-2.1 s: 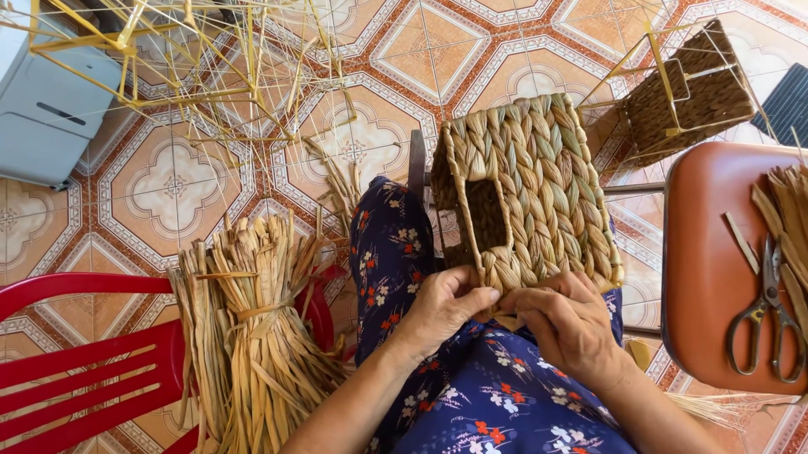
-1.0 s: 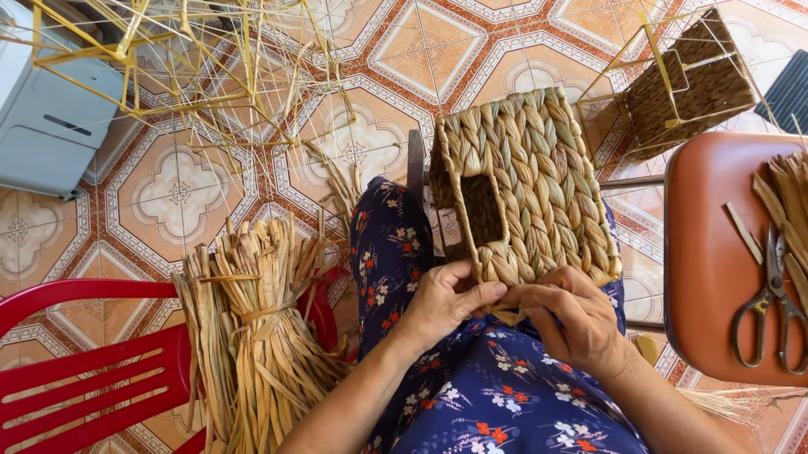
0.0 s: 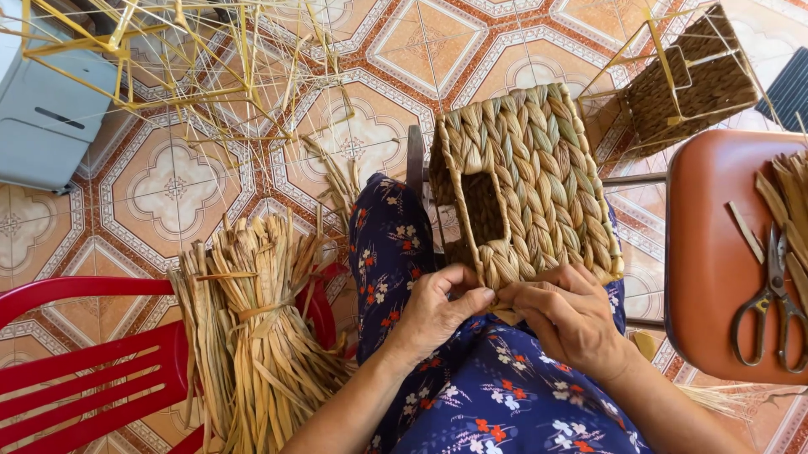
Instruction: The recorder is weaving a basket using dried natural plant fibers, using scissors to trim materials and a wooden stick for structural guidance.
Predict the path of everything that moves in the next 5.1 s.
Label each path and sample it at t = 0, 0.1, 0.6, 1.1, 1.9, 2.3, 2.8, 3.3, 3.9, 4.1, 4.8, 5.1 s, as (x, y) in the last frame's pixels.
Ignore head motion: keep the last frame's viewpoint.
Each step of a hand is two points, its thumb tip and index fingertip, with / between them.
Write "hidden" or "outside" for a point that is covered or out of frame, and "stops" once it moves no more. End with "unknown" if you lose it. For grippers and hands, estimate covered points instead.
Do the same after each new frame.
woven rectangular basket: (524, 188) (524, 187) (525, 187) (524, 193) (516, 196) (515, 196) (518, 197) (508, 194) (511, 192) (509, 188) (460, 180) (471, 196)
left hand: (490, 294)/(490, 295) (492, 295)/(488, 295) (495, 295)/(500, 292) (479, 293)/(496, 295) (495, 296)/(501, 288) (498, 293)/(505, 285) (476, 260)/(484, 261) (442, 275)/(450, 244) (484, 252)/(487, 260) (502, 276)/(486, 241) (586, 245)/(551, 241) (591, 268)/(563, 250)
right hand: (516, 305)/(519, 297) (515, 304)/(515, 292) (537, 296)/(541, 292) (521, 302)/(534, 290) (505, 299)/(519, 279) (505, 298)/(520, 285) (525, 287)/(527, 282) (563, 285)/(563, 269) (554, 250)/(591, 201) (552, 248)/(586, 200) (564, 241)/(560, 216) (579, 268)/(571, 238)

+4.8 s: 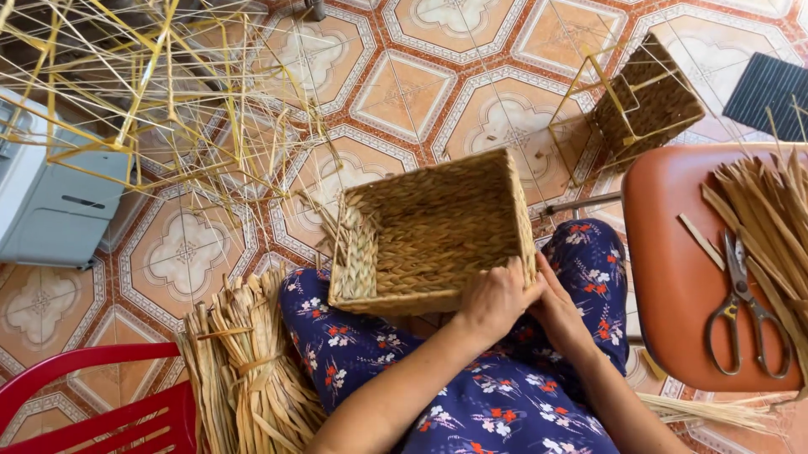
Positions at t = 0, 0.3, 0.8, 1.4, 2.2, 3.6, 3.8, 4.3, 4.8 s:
woven rectangular basket: (432, 233) (447, 245) (445, 259) (440, 261) (436, 261) (449, 262) (454, 264) (449, 241) (458, 260)
metal scissors: (740, 295) (740, 295) (755, 311) (742, 311) (741, 317) (713, 301) (680, 320) stops
left hand: (552, 289)/(521, 286) (566, 309)/(538, 292) (532, 302)/(532, 297) (521, 303)/(517, 305) (512, 304)/(509, 304) (372, 246)/(345, 239) (367, 252)/(363, 260) (247, 309)/(267, 259) (287, 266)/(334, 236)
right hand: (538, 282)/(535, 257) (559, 307)/(549, 277) (721, 364)/(738, 358) (707, 366)/(747, 347) (752, 369)/(779, 331) (712, 326)/(738, 307) (605, 264)/(617, 237) (672, 189)/(588, 165) (646, 194)/(581, 168)

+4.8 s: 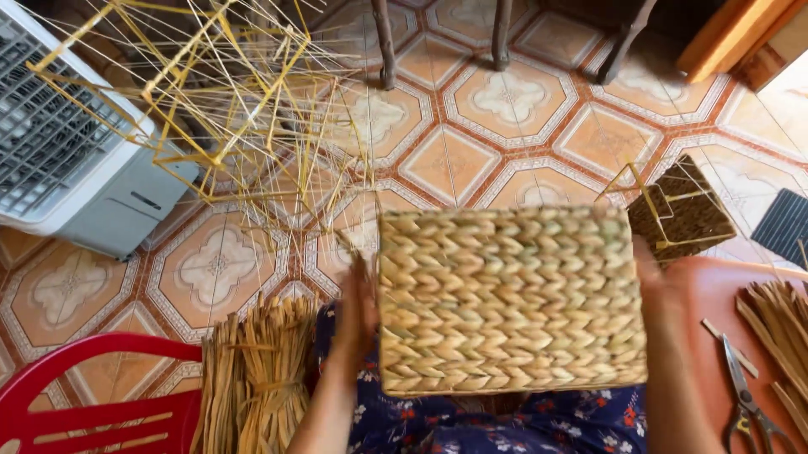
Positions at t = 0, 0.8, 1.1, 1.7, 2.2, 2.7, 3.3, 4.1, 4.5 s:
woven rectangular basket: (509, 300) (493, 297) (498, 284) (488, 289) (494, 292) (512, 276) (514, 288) stops
left hand: (350, 273)/(390, 255) (350, 254)/(390, 245) (337, 252)/(389, 248) (394, 304)/(393, 279) (402, 323)/(393, 287) (393, 325)/(381, 294) (423, 327)/(417, 297) (412, 328)/(405, 302) (414, 328)/(406, 303)
right hand: (706, 271)/(637, 236) (641, 264)/(599, 254) (674, 277)/(631, 258) (614, 308)/(597, 299) (575, 342)/(587, 302) (599, 355)/(616, 312) (526, 350)/(521, 327) (474, 361)/(479, 331) (457, 329)/(461, 312)

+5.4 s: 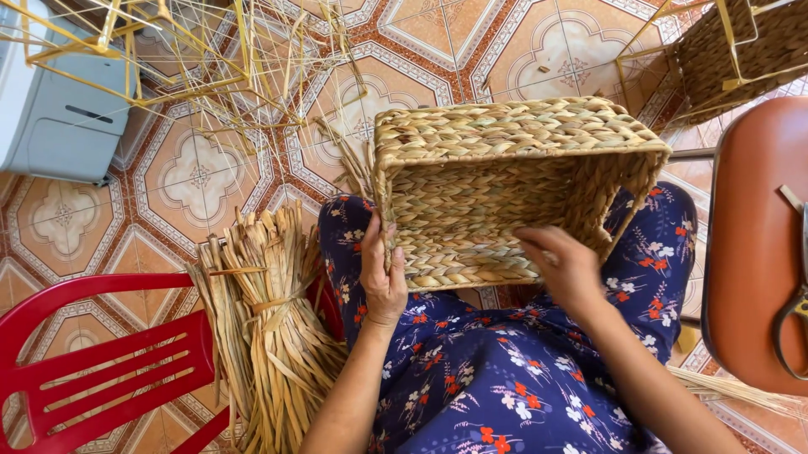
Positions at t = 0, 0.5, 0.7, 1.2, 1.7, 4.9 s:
woven rectangular basket: (511, 193) (517, 195) (516, 192) (482, 199) (477, 179) (361, 37)
left hand: (397, 246)/(388, 221) (399, 245)/(391, 220) (400, 244)/(392, 219) (389, 231)/(377, 205) (396, 194)/(369, 173) (160, 117)/(181, 51)
right hand: (521, 247)/(519, 232) (469, 225)/(465, 225) (466, 225)/(464, 219) (606, 226)/(619, 207) (582, 219)/(583, 190) (608, 153)/(635, 94)

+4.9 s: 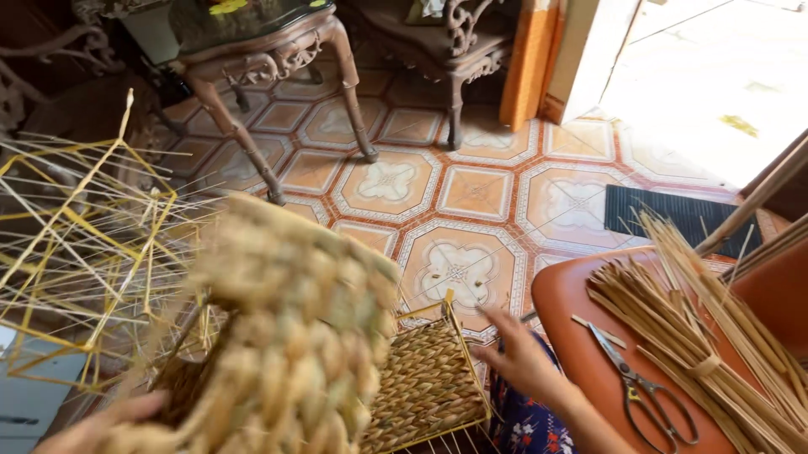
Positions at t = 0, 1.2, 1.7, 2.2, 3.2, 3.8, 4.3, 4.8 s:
woven rectangular basket: (278, 334) (577, 90) (633, 114) (633, 114) hidden hidden hidden hidden
yellow wire basket frame with woven base: (423, 378) (423, 378) (423, 378) (396, 403) (310, 384) (390, 419) (414, 394) (429, 397)
left hand: (129, 442)/(153, 384) (67, 425)/(97, 401) unknown
right hand: (476, 353)/(478, 307) (689, 94)/(670, 92) (542, 211)/(529, 209) (488, 388)/(481, 376) (482, 355)/(470, 314) (480, 316)/(480, 328) (466, 300)/(475, 320) unknown

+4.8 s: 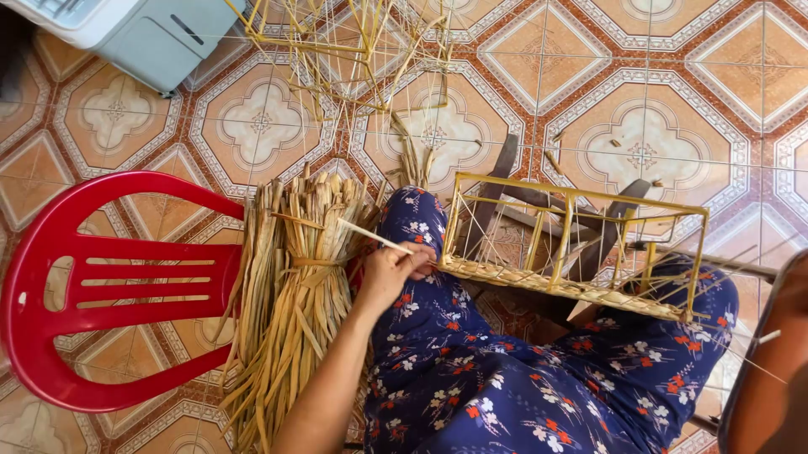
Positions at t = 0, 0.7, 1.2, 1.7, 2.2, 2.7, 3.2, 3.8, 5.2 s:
loose bunch of dried fibers: (258, 271) (258, 271) (258, 271) (258, 271) (249, 283) (260, 282) (199, 305) (303, 308) (260, 299)
left hand: (426, 256)/(431, 252) (438, 211)/(440, 198) (443, 229)/(437, 205) (270, 276)/(272, 268) (280, 277)/(237, 267) (278, 297)/(244, 269) (230, 298)/(214, 294) (327, 315)/(275, 292) (318, 273)/(305, 251)

